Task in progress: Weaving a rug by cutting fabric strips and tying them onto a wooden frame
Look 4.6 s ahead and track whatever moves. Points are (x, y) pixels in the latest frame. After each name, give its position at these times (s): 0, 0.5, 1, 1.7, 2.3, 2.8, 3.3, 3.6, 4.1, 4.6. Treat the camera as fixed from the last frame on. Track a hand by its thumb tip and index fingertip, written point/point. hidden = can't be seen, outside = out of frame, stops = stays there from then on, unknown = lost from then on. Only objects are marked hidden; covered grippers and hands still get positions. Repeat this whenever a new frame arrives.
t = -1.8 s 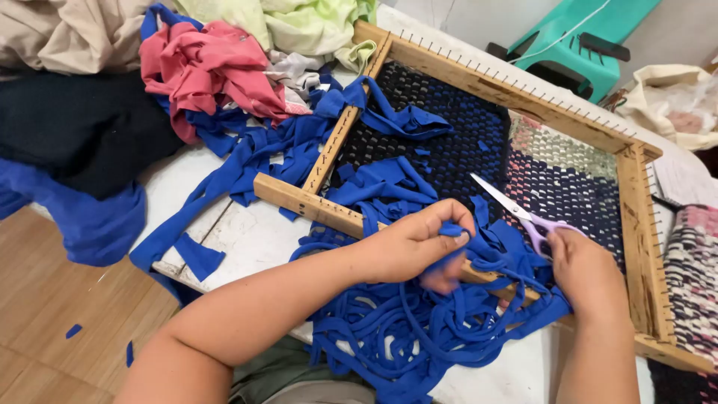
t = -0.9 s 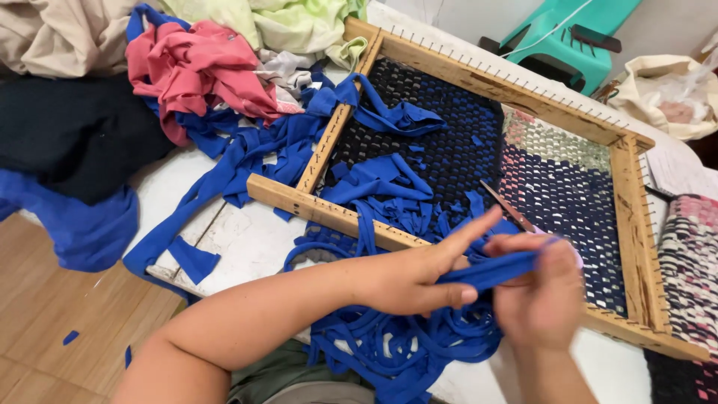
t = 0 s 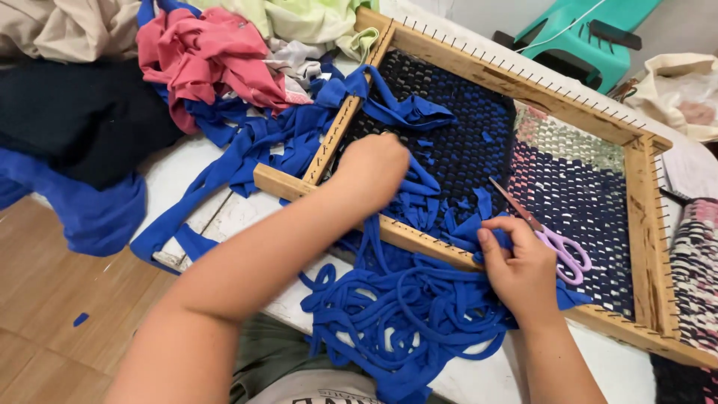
purple-handled scissors: (541, 230) (541, 230) (541, 230) (541, 230) (541, 230) (539, 226) (538, 227) (598, 187) (445, 238) (448, 236)
long blue fabric strip: (413, 180) (480, 190) (520, 211) (489, 230) (490, 201) (462, 158) (438, 124) (428, 112) (421, 94) (434, 114)
left hand: (390, 158)/(389, 167) (495, 156)/(495, 154) (548, 178)/(575, 141) (506, 198)/(449, 211) (496, 220)/(508, 191) (453, 194)/(471, 134) (437, 172)/(443, 103) (430, 152)/(428, 81) (430, 143)/(424, 65) (435, 166)/(438, 95)
right hand: (482, 234)/(485, 227) (506, 230)/(496, 214) (509, 285)/(492, 243) (538, 216)/(533, 216) (487, 240)/(483, 227) (565, 246)/(566, 241) (558, 258)/(565, 253) (596, 231)/(610, 226) (447, 278)/(415, 284) (437, 274)/(423, 276)

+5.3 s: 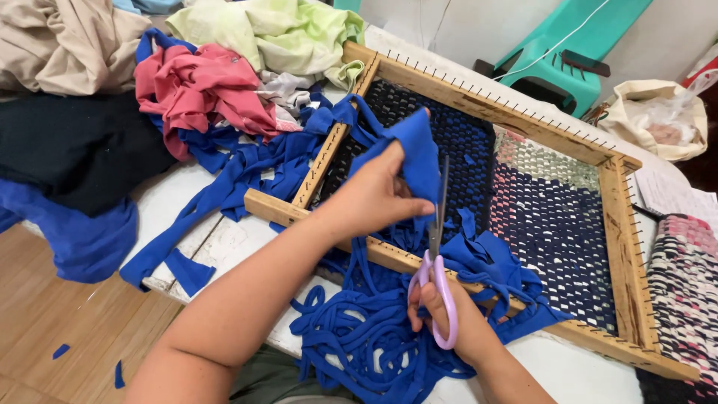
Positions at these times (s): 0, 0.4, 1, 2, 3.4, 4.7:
purple-handled scissors: (434, 249) (434, 251) (431, 252) (494, 220) stops
long blue fabric strip: (417, 151) (417, 157) (410, 156) (427, 185) (478, 254) (467, 252)
left hand: (425, 213)/(428, 132) (426, 217)/(427, 124) (421, 197)/(421, 138) (429, 182)/(429, 140) (472, 246)/(485, 247) (474, 254)/(481, 242)
right hand: (426, 283)/(408, 282) (415, 285)/(415, 300) (422, 283)/(412, 298) (537, 238)/(546, 231) (490, 242)/(492, 230) (478, 256)/(481, 266)

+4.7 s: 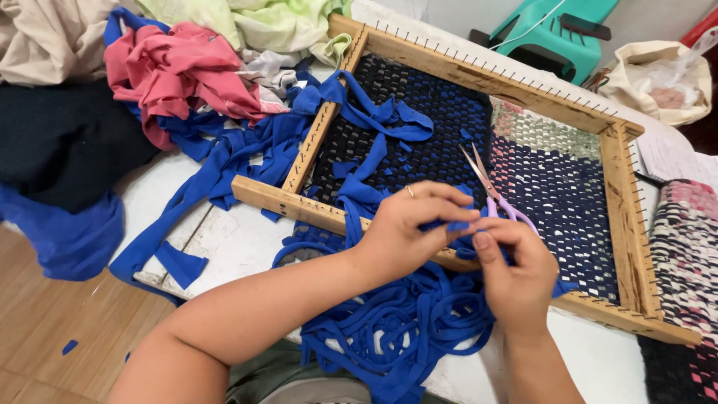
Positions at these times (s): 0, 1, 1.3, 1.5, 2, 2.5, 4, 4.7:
long blue fabric strip: (462, 228) (453, 223) (460, 236) (466, 237) (467, 221) (477, 229) (469, 243) (430, 218)
left hand: (470, 230)/(475, 217) (462, 206)/(474, 202) (461, 224)/(477, 209) (460, 244)/(484, 213) (455, 203)/(472, 193) (465, 228)/(476, 215) (454, 239)/(471, 236) (440, 182)/(438, 171)
right hand: (474, 231)/(477, 242) (465, 243)/(466, 241) (469, 226)/(475, 225) (472, 226)/(505, 216) (490, 214)/(492, 210) (503, 219)/(497, 222) (472, 237)/(471, 231) (438, 245)/(434, 239)

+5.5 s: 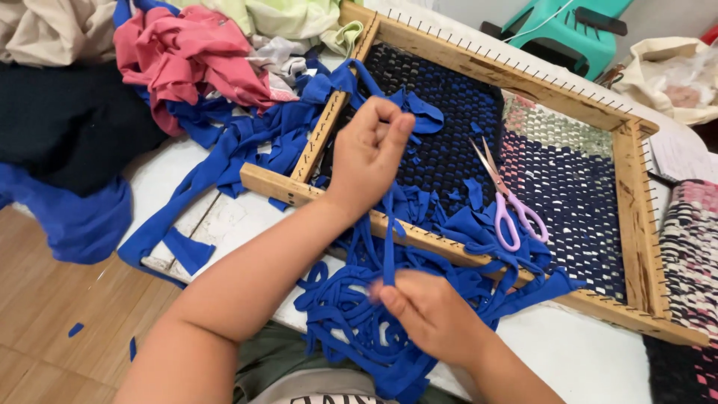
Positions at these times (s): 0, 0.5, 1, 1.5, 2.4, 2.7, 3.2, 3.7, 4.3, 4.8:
purple-handled scissors: (504, 193) (504, 193) (504, 193) (504, 193) (502, 197) (529, 183) (573, 165) (554, 168) (433, 198) (443, 194)
long blue fabric strip: (389, 230) (433, 219) (437, 232) (419, 240) (440, 162) (410, 184) (474, 214) (467, 195) (402, 120) (425, 134)
left hand: (408, 122)/(401, 130) (444, 162)/(437, 149) (434, 187)/(454, 166) (451, 177)/(426, 187) (427, 143)/(423, 152) (421, 138)/(419, 130) (469, 221)/(476, 204) (453, 184)/(462, 174) (407, 124)/(410, 110) (418, 140)/(425, 123)
right hand: (385, 292)/(377, 303) (429, 248)/(414, 247) (452, 253)/(446, 275) (419, 279)/(436, 307) (500, 236)/(521, 241) (519, 213)/(521, 209) (486, 211)/(513, 204) (484, 215)/(508, 205) (430, 261)/(419, 234) (439, 246)/(431, 233)

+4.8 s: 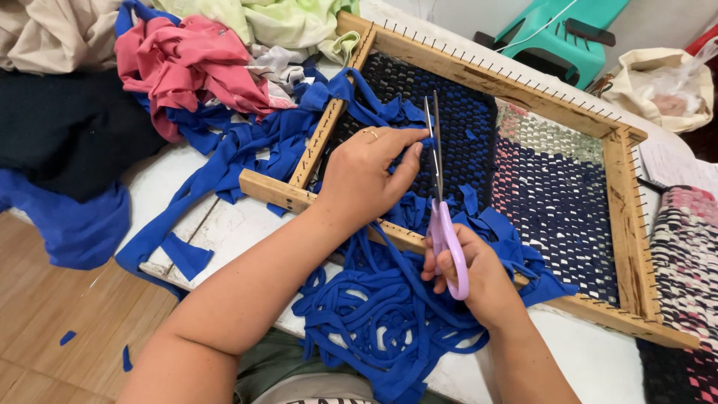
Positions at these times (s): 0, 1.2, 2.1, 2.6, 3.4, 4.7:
purple-handled scissors: (440, 202) (435, 205) (536, 196) (570, 201) (572, 199) (473, 197)
long blue fabric strip: (422, 144) (411, 139) (446, 227) (464, 227) (470, 224) (392, 139)
left hand: (415, 149)/(422, 133) (410, 150)/(410, 138) (446, 242)/(454, 193) (452, 240)/(461, 200) (456, 225)/(465, 216) (408, 138)/(407, 123)
right hand: (436, 253)/(428, 240) (433, 257)/(424, 240) (451, 247)/(481, 218) (481, 226)/(508, 220) (479, 222)/(512, 221) (489, 252)/(446, 245)

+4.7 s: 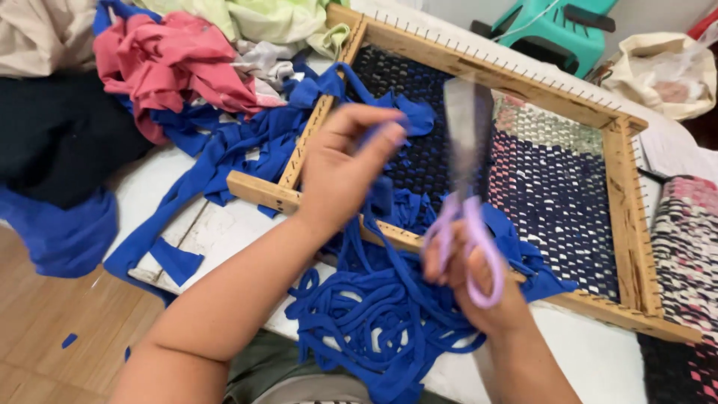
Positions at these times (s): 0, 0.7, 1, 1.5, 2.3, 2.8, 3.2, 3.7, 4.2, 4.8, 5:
purple-handled scissors: (462, 196) (433, 214) (434, 216) (548, 161) (536, 202) stops
long blue fabric strip: (379, 137) (397, 149) (396, 151) (421, 165) (405, 270) (461, 221) (372, 235) (360, 259) (505, 239) (355, 235) (341, 267)
left hand: (396, 136)/(394, 120) (410, 155)/(413, 142) (411, 156)/(413, 146) (422, 154)/(432, 145) (443, 194)/(422, 198) (438, 198)/(459, 160) (387, 131)/(365, 133) outside (476, 257)/(453, 290) (300, 76)/(331, 97) (303, 80)/(329, 104)
right hand: (481, 253)/(438, 245) (436, 276)/(418, 244) (427, 262)/(424, 254) (547, 213)/(567, 205) (389, 326)/(386, 331) (475, 242)/(458, 232) (379, 334)/(378, 334) (472, 243)/(373, 267) (562, 249)/(593, 242) (376, 349)/(377, 353) outside/(380, 400)

